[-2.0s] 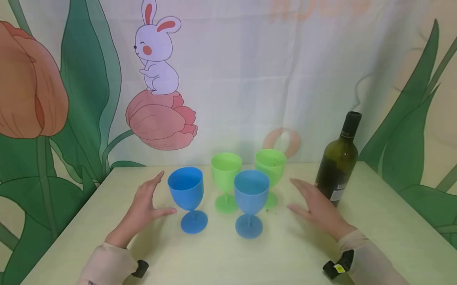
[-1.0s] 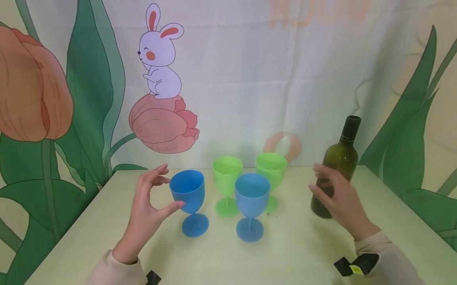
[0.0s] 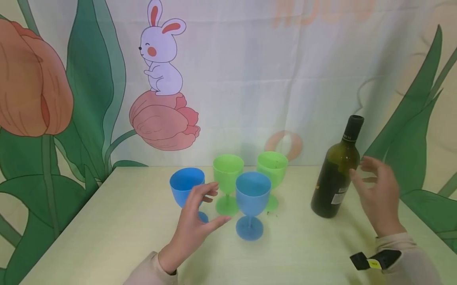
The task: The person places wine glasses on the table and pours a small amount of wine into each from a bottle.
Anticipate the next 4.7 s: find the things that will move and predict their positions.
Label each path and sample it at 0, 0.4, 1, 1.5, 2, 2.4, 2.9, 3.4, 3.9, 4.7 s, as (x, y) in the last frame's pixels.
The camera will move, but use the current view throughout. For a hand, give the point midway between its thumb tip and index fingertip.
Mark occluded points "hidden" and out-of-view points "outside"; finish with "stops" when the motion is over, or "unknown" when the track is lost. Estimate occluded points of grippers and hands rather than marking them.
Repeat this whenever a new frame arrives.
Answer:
dark green wine bottle: (338, 169) (338, 169) (338, 169) (339, 168) (339, 168) (338, 169) (340, 164) (344, 160) (336, 171) (320, 193)
left hand: (225, 196) (236, 194) (242, 191) (249, 190) stops
right hand: (347, 162) (347, 159) (337, 158) (335, 157) (332, 159) (332, 159) (333, 154) (334, 150) (324, 161) (302, 186)

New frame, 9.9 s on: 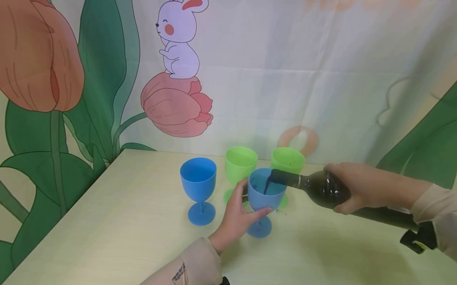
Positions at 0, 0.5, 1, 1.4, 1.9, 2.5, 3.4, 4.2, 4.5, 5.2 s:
dark green wine bottle: (339, 193) (337, 196) (328, 190) (322, 190) (326, 182) (343, 175) stops
right hand: (322, 192) (315, 187) (309, 181) (305, 180) (315, 173) (334, 166) (337, 166) (332, 177) stops

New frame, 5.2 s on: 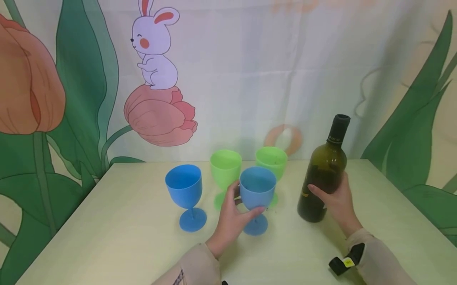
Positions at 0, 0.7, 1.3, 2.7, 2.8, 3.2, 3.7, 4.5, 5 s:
dark green wine bottle: (324, 170) (323, 167) (328, 173) (335, 174) (336, 174) (337, 172) (337, 171) (337, 168) (337, 165)
right hand: (315, 172) (313, 169) (318, 172) (326, 172) (327, 172) (328, 171) (328, 170) (327, 167) (328, 166)

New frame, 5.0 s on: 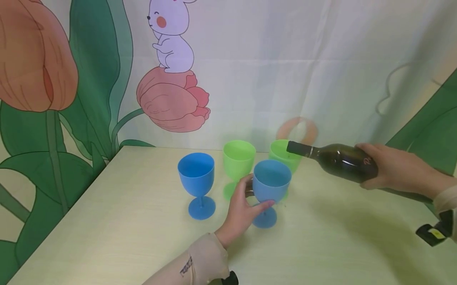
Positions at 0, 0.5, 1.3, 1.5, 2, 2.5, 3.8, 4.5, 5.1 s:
dark green wine bottle: (356, 165) (357, 164) (357, 164) (357, 164) (354, 167) (353, 170) (360, 183) (367, 188) (360, 178)
right hand: (346, 165) (347, 164) (347, 163) (347, 164) (344, 167) (342, 169) (348, 179) (352, 183) (346, 176)

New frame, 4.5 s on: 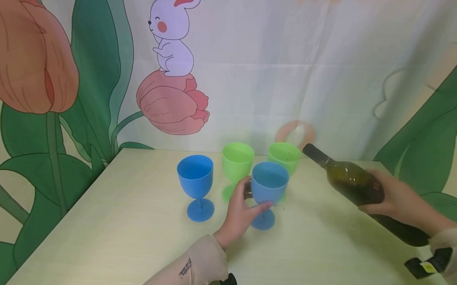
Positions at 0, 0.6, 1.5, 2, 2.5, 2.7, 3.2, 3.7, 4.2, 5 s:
dark green wine bottle: (363, 191) (356, 181) (347, 176) (348, 176) (356, 178) stops
left hand: (261, 184) (261, 184) (265, 183) (268, 182) (268, 183) (264, 183) (256, 184) (238, 186) (208, 178) (190, 175)
right hand: (349, 186) (344, 179) (334, 174) (335, 176) (341, 178) stops

